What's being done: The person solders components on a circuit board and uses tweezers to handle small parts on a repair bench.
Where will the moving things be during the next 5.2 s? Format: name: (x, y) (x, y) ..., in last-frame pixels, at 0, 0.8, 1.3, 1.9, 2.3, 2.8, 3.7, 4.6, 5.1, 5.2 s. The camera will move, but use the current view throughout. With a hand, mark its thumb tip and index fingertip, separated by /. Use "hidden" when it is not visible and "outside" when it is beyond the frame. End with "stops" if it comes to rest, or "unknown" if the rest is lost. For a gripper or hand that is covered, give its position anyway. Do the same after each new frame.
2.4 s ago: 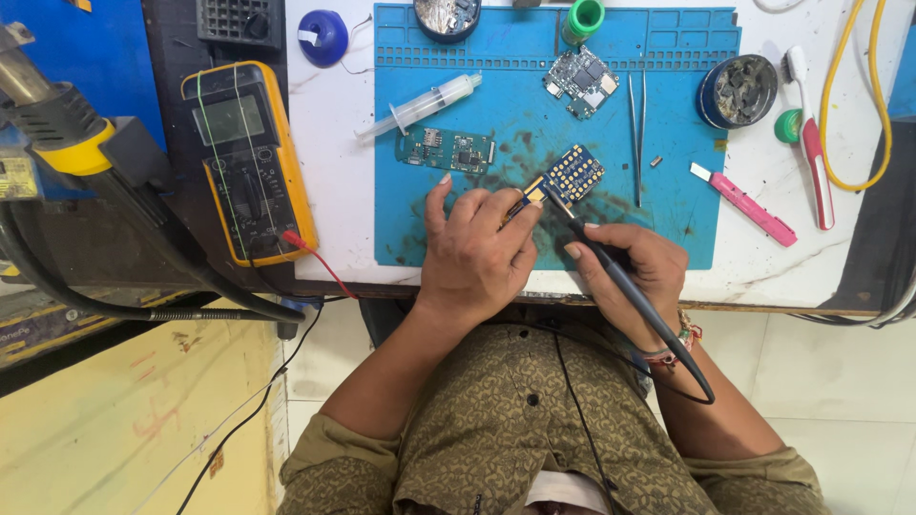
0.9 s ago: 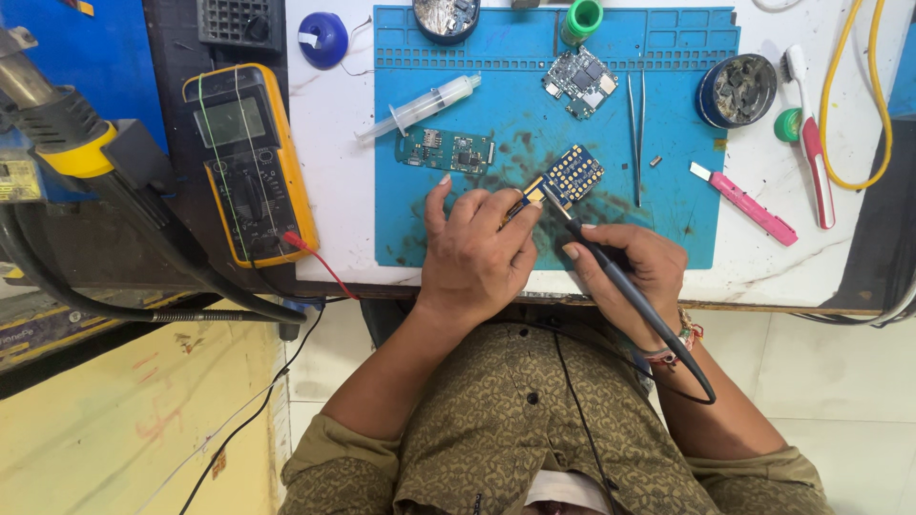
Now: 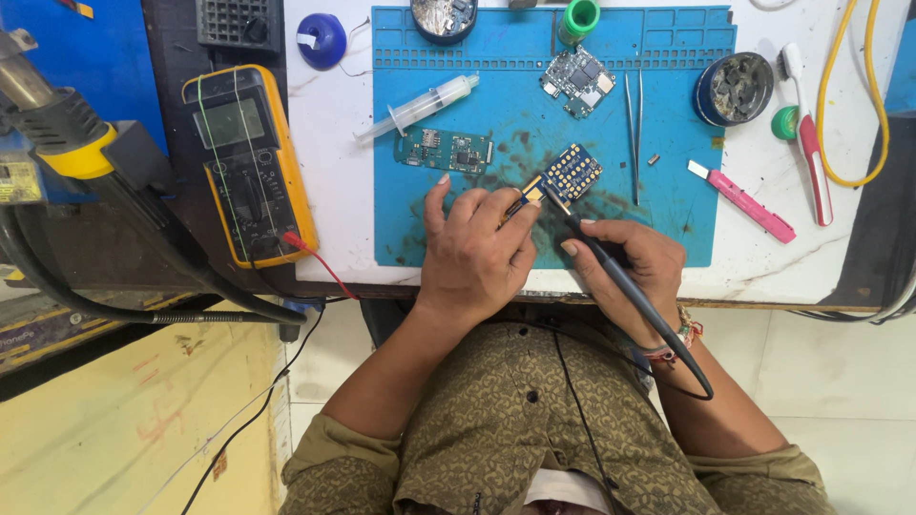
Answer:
dark grey soldering iron: (618, 275) (655, 344) (329, 45) (225, 30) (148, 19) stops
metal tweezers: (634, 139) (634, 139) (634, 139) (634, 139) (634, 139) (634, 139) (751, 209) (693, 221) (643, 203) (643, 203)
clear plastic syringe: (421, 106) (421, 106) (421, 106) (421, 106) (421, 106) (421, 106) (421, 106) (444, 101) (493, 167) (496, 171)
left hand: (532, 227)/(540, 197) (526, 235)/(533, 208) (429, 245)/(417, 235) (457, 358)/(417, 356) (497, 328)/(492, 320) (505, 243)/(487, 206) (530, 234)/(523, 190) (471, 113)/(458, 79) (515, 175)/(522, 139) (519, 174)/(529, 138)
right hand: (568, 244)/(588, 226) (616, 289)/(617, 285) (317, 48)/(312, 31) unknown

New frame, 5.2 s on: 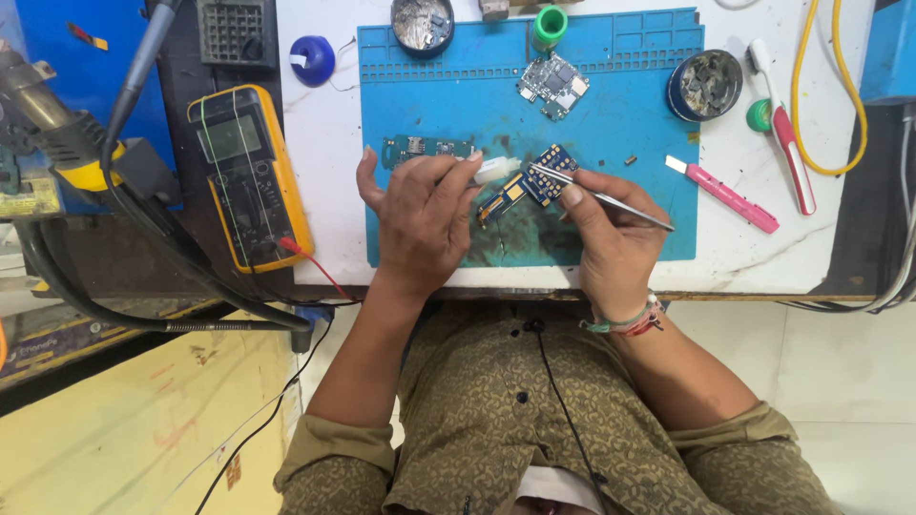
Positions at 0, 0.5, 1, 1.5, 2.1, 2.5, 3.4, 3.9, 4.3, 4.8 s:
blue keypad circuit board: (541, 179) (541, 179) (541, 179) (546, 184) (549, 205) stops
metal tweezers: (603, 197) (598, 194) (627, 208) (610, 228) (598, 234) stops
clear plastic syringe: (471, 176) (475, 180) (436, 127) (417, 123) stops
left hand: (483, 176)/(487, 141) (483, 182)/(487, 149) (452, 132)/(445, 92) (510, 218)/(503, 187) (501, 208)/(522, 187) stops
right hand: (573, 194)/(582, 175) (572, 191)/(577, 174) (601, 203)/(609, 187) (597, 223)/(596, 204) (585, 233)/(584, 219) (586, 229)/(584, 216) (586, 230)/(584, 215) (582, 234)/(582, 222) stops

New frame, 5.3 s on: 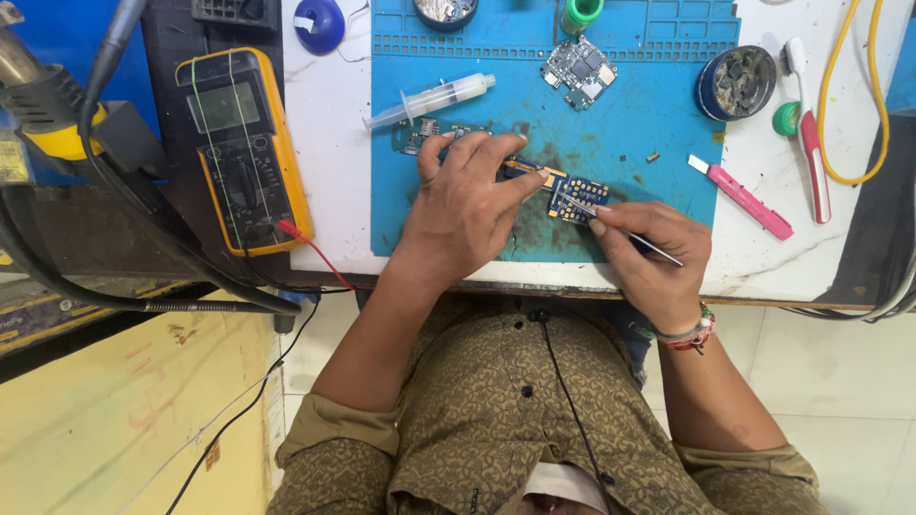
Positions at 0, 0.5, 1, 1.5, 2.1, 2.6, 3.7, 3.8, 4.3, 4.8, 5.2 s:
dark grey soldering iron: (123, 21) (123, 21) (123, 21) (123, 21) (123, 21) hidden outside (101, 88) (681, 258) (654, 283) (669, 278)
blue keypad circuit board: (567, 196) (567, 195) (568, 196) (571, 195) (567, 198) (572, 206) (578, 202) (578, 202) (578, 202) (563, 195) (561, 172)
metal tweezers: (621, 229) (623, 224) (646, 218) (664, 120) stops
left hand: (518, 202)/(540, 178) (518, 202)/(541, 177) (517, 204)/(541, 179) (514, 205)/(541, 180) (525, 204)/(532, 169) (234, 24)/outside outside (281, 84)/(262, 109) (606, 325)/(610, 274) (538, 211)/(555, 143) (543, 194)/(549, 146)
right hand: (602, 227)/(604, 213) (605, 220)/(607, 206) (626, 212)/(633, 195) (653, 198)/(667, 186) (607, 213)/(612, 205) (584, 244)/(585, 234) (506, 397)/(473, 351) (516, 346)/(505, 305) (612, 245)/(644, 219) (620, 234)/(629, 219) (627, 224)/(637, 212)

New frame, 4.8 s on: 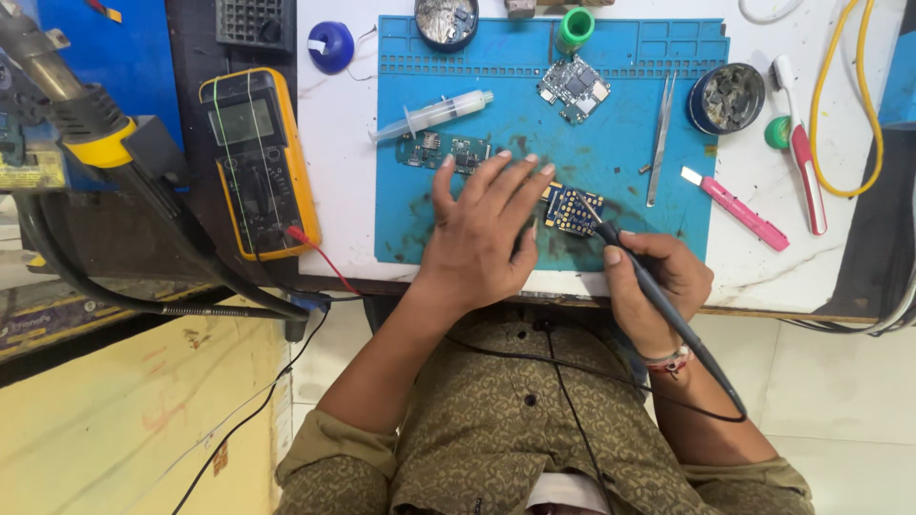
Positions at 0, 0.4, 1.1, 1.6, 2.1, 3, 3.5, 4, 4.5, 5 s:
dark grey soldering iron: (651, 290) (665, 286) (624, 280) (621, 279) (622, 279) (620, 281) stops
blue keypad circuit board: (564, 206) (562, 184) stops
left hand: (540, 220)/(555, 156) (545, 205)/(550, 159) (533, 219)/(534, 202) stops
right hand: (620, 245)/(628, 231) (627, 236)/(637, 225) (583, 242)/(597, 232) (581, 241)/(596, 232) (580, 242)/(594, 233) (579, 244)/(595, 234) (581, 245)/(594, 236) stops

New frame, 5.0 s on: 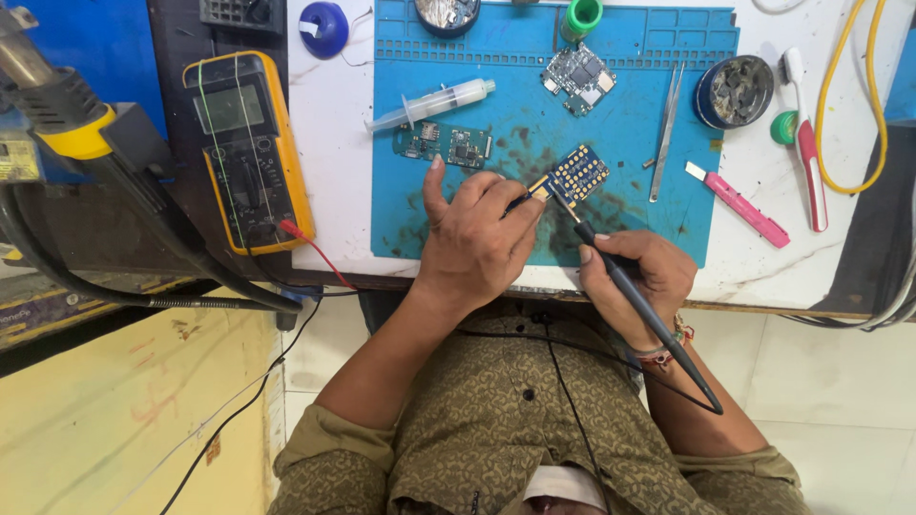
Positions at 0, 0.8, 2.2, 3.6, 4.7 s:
dark grey soldering iron: (627, 289) (634, 279) (635, 289) (615, 280) (609, 277)
small blue bottle with white tip: (323, 29) (323, 29) (513, 227) (519, 196) (520, 196)
left hand: (536, 221)/(539, 201) (494, 193)/(527, 170) (527, 239)/(509, 205) (536, 207)/(520, 157) (539, 205)/(527, 174)
right hand: (589, 246)/(604, 241) (606, 241)/(617, 220) (601, 244)/(612, 224) (574, 240)/(592, 227) (567, 237)/(586, 222)

